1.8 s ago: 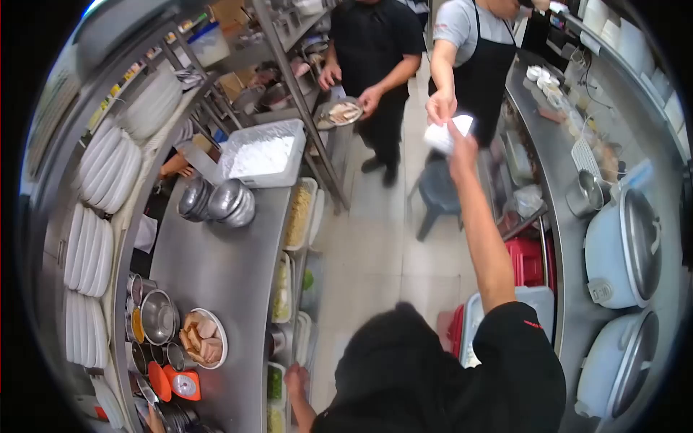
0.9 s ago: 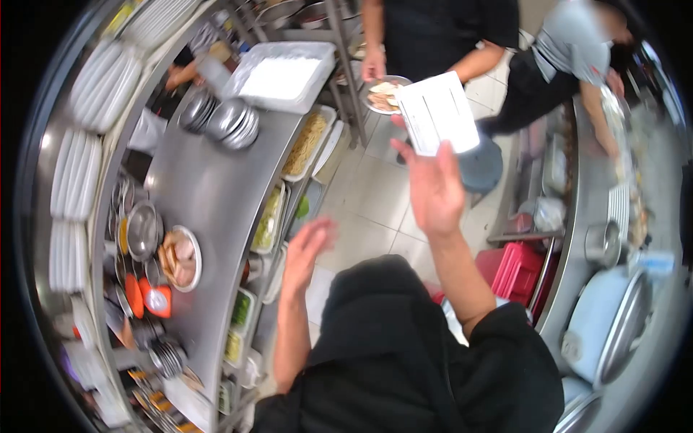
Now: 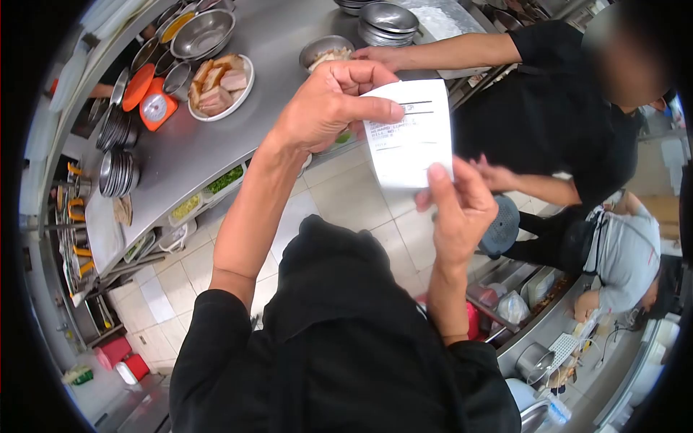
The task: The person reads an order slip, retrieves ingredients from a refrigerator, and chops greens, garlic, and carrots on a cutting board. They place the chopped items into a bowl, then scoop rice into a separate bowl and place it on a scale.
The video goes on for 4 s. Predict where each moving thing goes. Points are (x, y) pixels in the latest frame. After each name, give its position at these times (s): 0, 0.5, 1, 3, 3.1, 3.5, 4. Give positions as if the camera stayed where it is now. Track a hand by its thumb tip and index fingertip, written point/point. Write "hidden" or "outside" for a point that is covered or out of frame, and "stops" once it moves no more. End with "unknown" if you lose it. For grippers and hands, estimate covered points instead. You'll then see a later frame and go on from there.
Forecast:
white paper order slip: (409, 133) (366, 130) (282, 86) hidden hidden hidden hidden
left hand: (398, 115)/(400, 99) (344, 87)/(355, 75) (220, 109)/(258, 81) (190, 171)/(195, 174) (183, 178)/(188, 181) (160, 204)/(164, 206) (177, 228)/(179, 235)
right hand: (437, 167)/(436, 155) (398, 161)/(400, 141) (304, 125)/(315, 105) unknown

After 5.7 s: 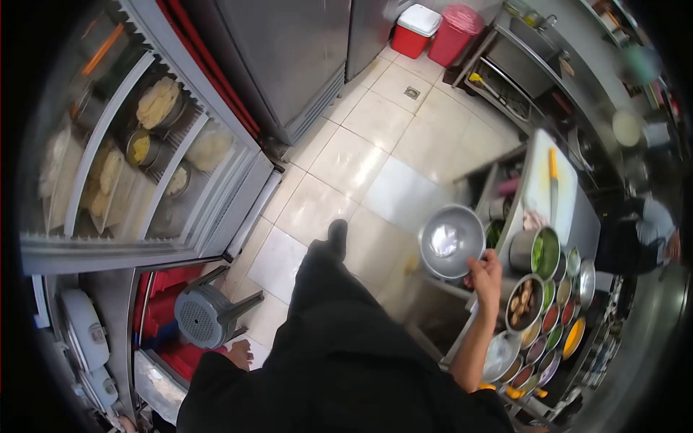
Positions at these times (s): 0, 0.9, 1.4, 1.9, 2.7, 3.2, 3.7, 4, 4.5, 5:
steel mixing bowl: (452, 241) (446, 77) (438, 35) (420, 42) (393, 60) (363, 51) (338, 64) (339, 58) (342, 61) (319, 17)
gray refrigerator door: (284, 60) outside outside outside (111, 144) stops

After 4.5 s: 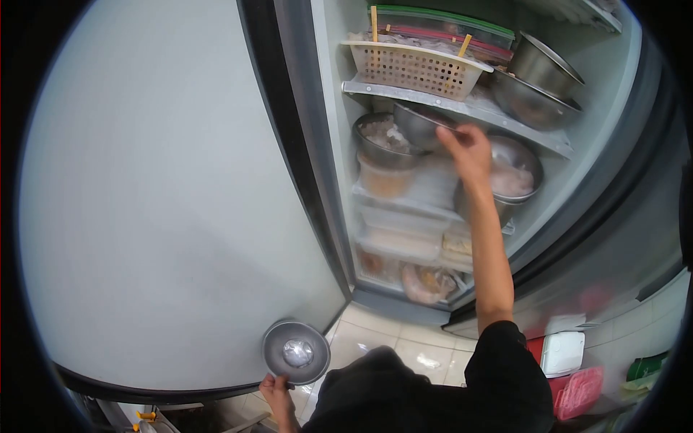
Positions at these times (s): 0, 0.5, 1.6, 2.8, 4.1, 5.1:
steel mixing bowl: (296, 352) (348, 313) (355, 280) (362, 308) (314, 340) (314, 344)
small steel bowl of red minced meat: (424, 126) (438, 141) (411, 223) (494, 159) (462, 186) (462, 186)
left hand: (284, 375)/(286, 378) (323, 331)/(324, 337) (326, 297)/(331, 301) (333, 323)/(335, 322) (297, 360)/(299, 359) (298, 362)/(301, 362)
right hand: (438, 130)/(451, 133) (469, 157)/(471, 158) (416, 255)/(436, 250) (485, 169)/(509, 162) (363, 147)/(382, 138) (296, 319)/(301, 320)

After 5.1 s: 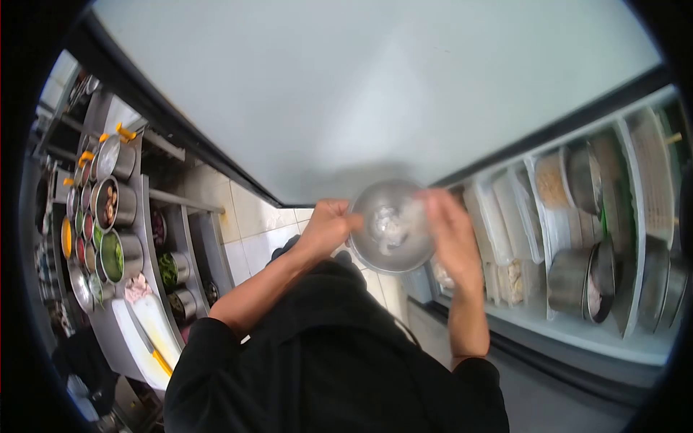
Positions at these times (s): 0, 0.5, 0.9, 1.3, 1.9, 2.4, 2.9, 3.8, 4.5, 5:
steel mixing bowl: (392, 226) (209, 234) (137, 253) (126, 212) (137, 101) (129, 85) stops
gray refrigerator door: (363, 87) (83, 176) (199, 154) (150, 364) stops
handful of pale raw seafood pieces: (412, 214) (205, 236) (134, 256) (123, 216) (135, 106) (128, 87) stops
left hand: (358, 223)/(361, 226) (203, 248)/(205, 247) (141, 273)/(140, 266) (130, 233)/(129, 227) (100, 158)/(103, 160) (126, 295)/(132, 295) (156, 337)/(155, 350) (168, 356)/(168, 359) (170, 336)/(175, 337) (155, 323)/(156, 325)
right hand: (436, 199)/(428, 201) (189, 190)/(211, 206) (253, 174)/(258, 165) (220, 202)/(234, 210) (146, 90)/(151, 90) (134, 85)/(139, 86) (100, 235)/(101, 239) (117, 247)/(117, 249) (108, 255)/(107, 254) (111, 256)/(111, 263)

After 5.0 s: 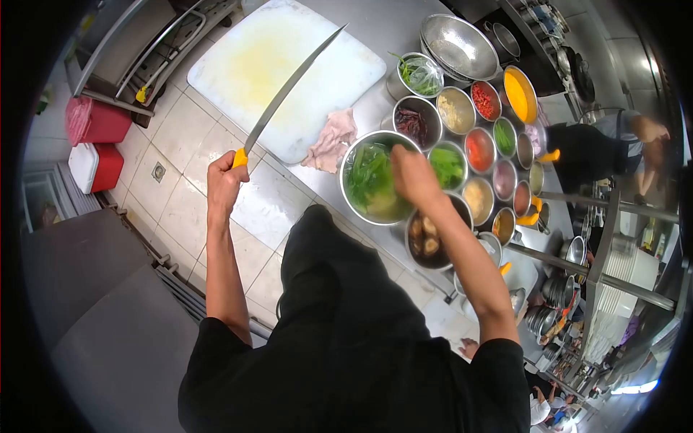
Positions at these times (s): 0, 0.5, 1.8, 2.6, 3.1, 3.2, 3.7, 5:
long knife with yellow handle: (278, 100) (304, 97) (433, 130) (518, 298) (519, 295) (519, 293) (519, 312) (503, 307)
bunch of leafy greens: hidden (373, 167) (543, 277) (527, 323) (525, 293) (527, 297) (509, 313) (497, 320)
left hand: (243, 173)/(240, 174) (265, 176)/(262, 172) (375, 202)/(380, 195) (489, 337)/(488, 332) (489, 334)/(487, 331) (490, 331)/(488, 328) (499, 330)/(495, 330) (499, 319)/(484, 317)
right hand: (400, 172)/(395, 159) (392, 173)/(383, 158) (548, 289)/(548, 282) (527, 326)/(527, 324) (524, 298)/(525, 296) (526, 303)/(527, 301) (505, 318)/(514, 317) (492, 320)/(496, 318)

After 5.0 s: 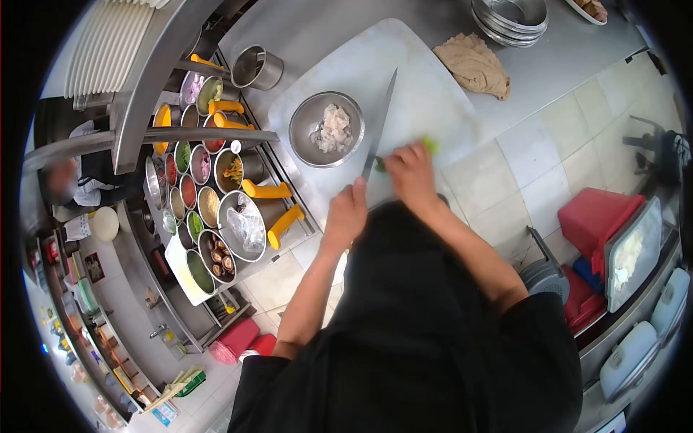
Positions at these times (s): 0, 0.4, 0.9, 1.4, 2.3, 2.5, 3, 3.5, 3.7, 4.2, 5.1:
long knife with yellow handle: (377, 139) (382, 130) (384, 138) (389, 129) (387, 126) (387, 131) (392, 143) (394, 130) (396, 137) (399, 122) (402, 119)
bunch of leafy greens: (406, 155) (404, 154) (408, 155) (407, 154) (392, 162) (395, 161) (394, 160) (394, 160) (394, 160) (396, 160) (402, 157)
left hand: (360, 180)/(359, 198) (367, 173)/(368, 191) (371, 182)/(371, 202) (379, 180)/(377, 197) (375, 167)/(378, 189) (373, 177)/(375, 198) (386, 195)/(385, 213) (390, 182)/(389, 201) (394, 187)/(392, 204) (399, 166)/(396, 186) (404, 168)/(404, 189)
right hand: (395, 169)/(389, 163) (393, 167)/(390, 162) (397, 169)/(394, 161) (398, 168)/(397, 162) (407, 163)/(404, 155) (411, 162)/(408, 154) (411, 162)/(410, 158) (411, 162)/(410, 159) (412, 163)/(411, 160) (413, 165)/(411, 155) (429, 156)/(426, 150)

